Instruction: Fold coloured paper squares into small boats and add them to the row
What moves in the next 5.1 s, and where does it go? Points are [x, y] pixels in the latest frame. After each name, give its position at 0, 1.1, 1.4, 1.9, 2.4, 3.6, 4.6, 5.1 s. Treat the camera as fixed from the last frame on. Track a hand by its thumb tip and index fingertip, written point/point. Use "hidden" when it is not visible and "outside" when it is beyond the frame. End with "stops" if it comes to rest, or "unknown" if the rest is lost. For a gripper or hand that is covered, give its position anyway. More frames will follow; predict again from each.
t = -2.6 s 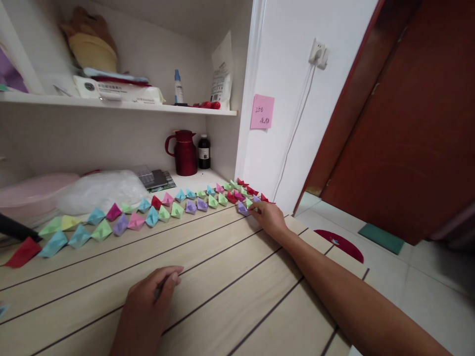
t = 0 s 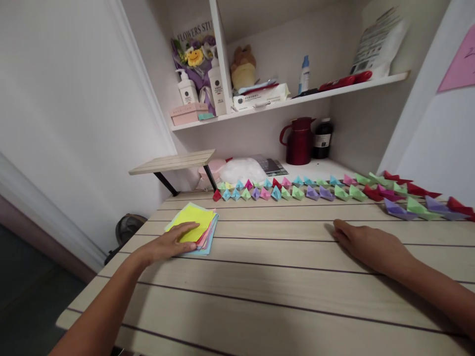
yellow paper square: [193, 222] [197, 207] [291, 229] [311, 237] [318, 241] [310, 224] [315, 237] [321, 242]
left hand: [196, 246]/[199, 227] [199, 211]/[199, 217] [278, 209]/[283, 214] [296, 219]/[299, 221] [331, 246]/[320, 233] [312, 233]/[291, 219] [284, 227]/[284, 215] [310, 261]/[333, 267]
right hand: [334, 233]/[342, 238] [331, 227]/[334, 231] [340, 212]/[316, 209] [333, 236]/[315, 225] [327, 238]/[326, 215] [333, 231]/[322, 227] [337, 244]/[334, 245] [343, 252]/[336, 246]

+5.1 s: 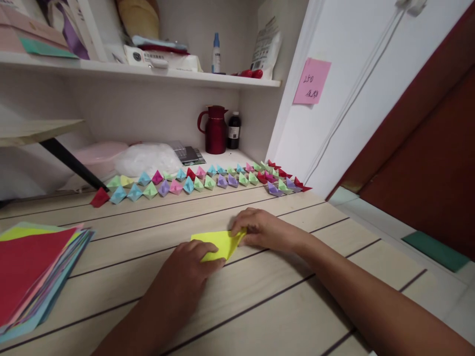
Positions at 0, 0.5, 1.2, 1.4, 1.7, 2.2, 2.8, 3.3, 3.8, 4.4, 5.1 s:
yellow paper square: [218, 244] [217, 245] [220, 241] [219, 243] [219, 243] [225, 244] [228, 253] [232, 249] [246, 255] [226, 237] [221, 239]
left hand: [208, 270]/[230, 266] [202, 263]/[227, 246] [204, 272]/[230, 259] [205, 271]/[229, 264] [212, 268]/[229, 265] [216, 272]/[229, 259] [212, 249]/[215, 250] [206, 244]/[213, 246] [228, 278]/[241, 257] [219, 269]/[224, 247] [219, 272]/[225, 252]
right hand: [238, 246]/[233, 241] [229, 236]/[233, 231] [233, 242]/[235, 226] [237, 235]/[241, 229] [230, 243]/[240, 232] [236, 245]/[227, 229] [242, 204]/[230, 214] [223, 242]/[222, 245] [236, 241]/[224, 232] [248, 235]/[226, 211] [231, 239]/[234, 235]

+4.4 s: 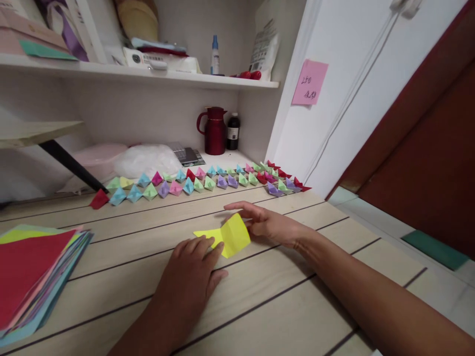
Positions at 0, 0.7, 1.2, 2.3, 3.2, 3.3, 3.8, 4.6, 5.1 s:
yellow paper square: [226, 237] [222, 239] [218, 239] [221, 241] [215, 228] [215, 229] [217, 242] [226, 252] [223, 253]
left hand: [220, 270]/[225, 247] [219, 273]/[225, 252] [214, 270]/[229, 252] [216, 270]/[227, 260] [203, 234]/[205, 247] [201, 233]/[201, 250] [204, 235]/[209, 249] [213, 243]/[210, 232] [214, 252]/[216, 235]
right hand: [248, 235]/[226, 211] [231, 239]/[235, 236] [230, 233]/[234, 224] [229, 247]/[234, 235] [215, 240]/[231, 235] [220, 231]/[231, 234] [235, 218]/[221, 213] [229, 245]/[231, 237] [237, 247]/[231, 241]

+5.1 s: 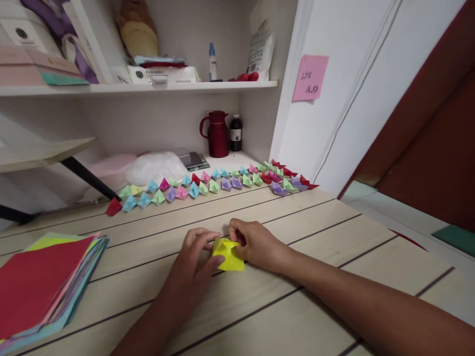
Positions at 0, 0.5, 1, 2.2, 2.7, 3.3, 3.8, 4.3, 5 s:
yellow paper square: [229, 255] [229, 260] [227, 262] [228, 259] [225, 261] [225, 257] [228, 268] [233, 273] [231, 267]
left hand: [219, 254]/[220, 237] [217, 269]/[230, 256] [215, 261]/[220, 264] [224, 251]/[220, 257] [213, 258]/[211, 262] [211, 256]/[216, 244] [212, 257]/[215, 243] [217, 269]/[212, 264] [223, 261]/[219, 267]
right hand: [243, 249]/[236, 243] [248, 255]/[225, 240] [242, 274]/[225, 255] [228, 239]/[231, 251] [229, 251]/[234, 253] [232, 247]/[223, 233] [229, 254]/[221, 247] [226, 269]/[221, 248] [226, 260]/[225, 253]

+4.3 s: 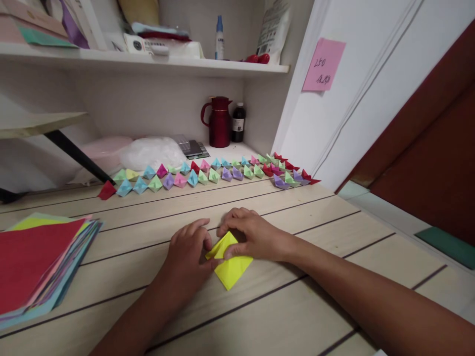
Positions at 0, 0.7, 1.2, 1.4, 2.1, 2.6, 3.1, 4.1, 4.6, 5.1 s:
yellow paper square: [230, 261] [230, 256] [219, 228] [222, 228] [219, 236] [219, 231] [218, 231] [219, 231] [226, 235] [220, 233]
left hand: [214, 257]/[209, 252] [222, 250]/[217, 255] [213, 233]/[209, 248] [217, 237]/[217, 238] [203, 245]/[216, 243] [207, 237]/[210, 245] [206, 235]/[203, 243] [209, 242]/[223, 237] [212, 244]/[225, 244] [209, 240]/[206, 212]
right hand: [224, 257]/[219, 236] [225, 248]/[224, 242] [222, 247]/[215, 223] [222, 238]/[224, 233] [226, 240]/[222, 240] [232, 238]/[231, 236] [225, 230]/[233, 232] [227, 230]/[221, 221] [221, 229]/[221, 224] [218, 221]/[226, 219]

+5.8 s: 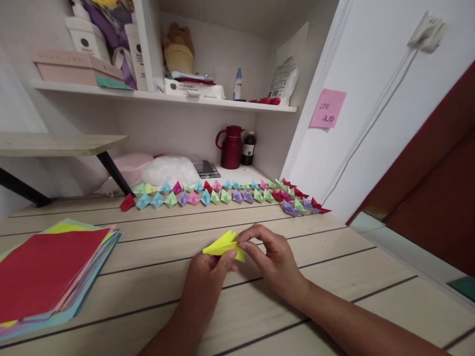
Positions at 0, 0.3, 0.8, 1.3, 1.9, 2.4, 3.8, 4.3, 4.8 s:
yellow paper square: [226, 246] [229, 254] [234, 250] [237, 249] [233, 258] [221, 251] [236, 268] stops
left hand: [237, 252]/[240, 261] [234, 256]/[236, 269] [236, 252]/[234, 265] [234, 245]/[237, 241] [236, 260]/[241, 251] [215, 246]/[213, 254] [222, 268]/[233, 263] [220, 265]/[227, 263] [226, 271]/[235, 275]
right hand: [244, 243]/[242, 246] [237, 252]/[234, 230] [242, 245]/[246, 252] [244, 241]/[245, 250] [237, 249]/[239, 254] [234, 261]/[244, 260] [248, 264]/[240, 263] [251, 266]/[247, 268] [252, 267]/[234, 255]

